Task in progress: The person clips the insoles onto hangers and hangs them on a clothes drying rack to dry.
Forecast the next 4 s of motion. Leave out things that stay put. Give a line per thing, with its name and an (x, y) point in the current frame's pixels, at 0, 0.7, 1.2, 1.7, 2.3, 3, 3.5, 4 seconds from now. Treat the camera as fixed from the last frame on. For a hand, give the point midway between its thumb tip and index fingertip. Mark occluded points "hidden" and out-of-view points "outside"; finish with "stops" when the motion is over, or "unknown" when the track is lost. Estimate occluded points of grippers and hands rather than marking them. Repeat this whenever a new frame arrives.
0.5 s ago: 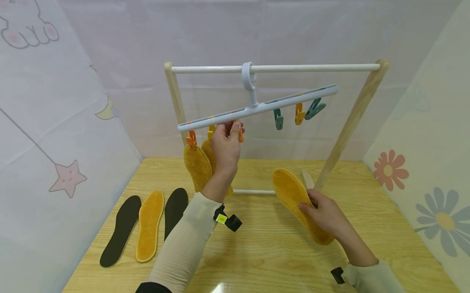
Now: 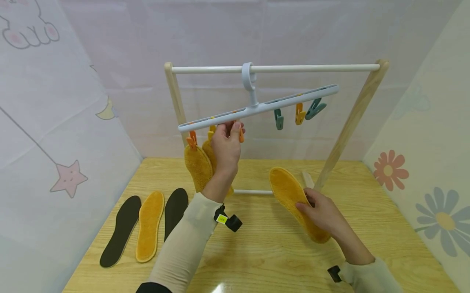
yellow fleece insole: (298, 204) (293, 202) (290, 200) (286, 198) (282, 196) (275, 192) (271, 189) (269, 188)
right hand: (303, 204) (297, 201) (293, 198) (290, 197) (284, 193) (278, 188) (275, 186) (274, 185)

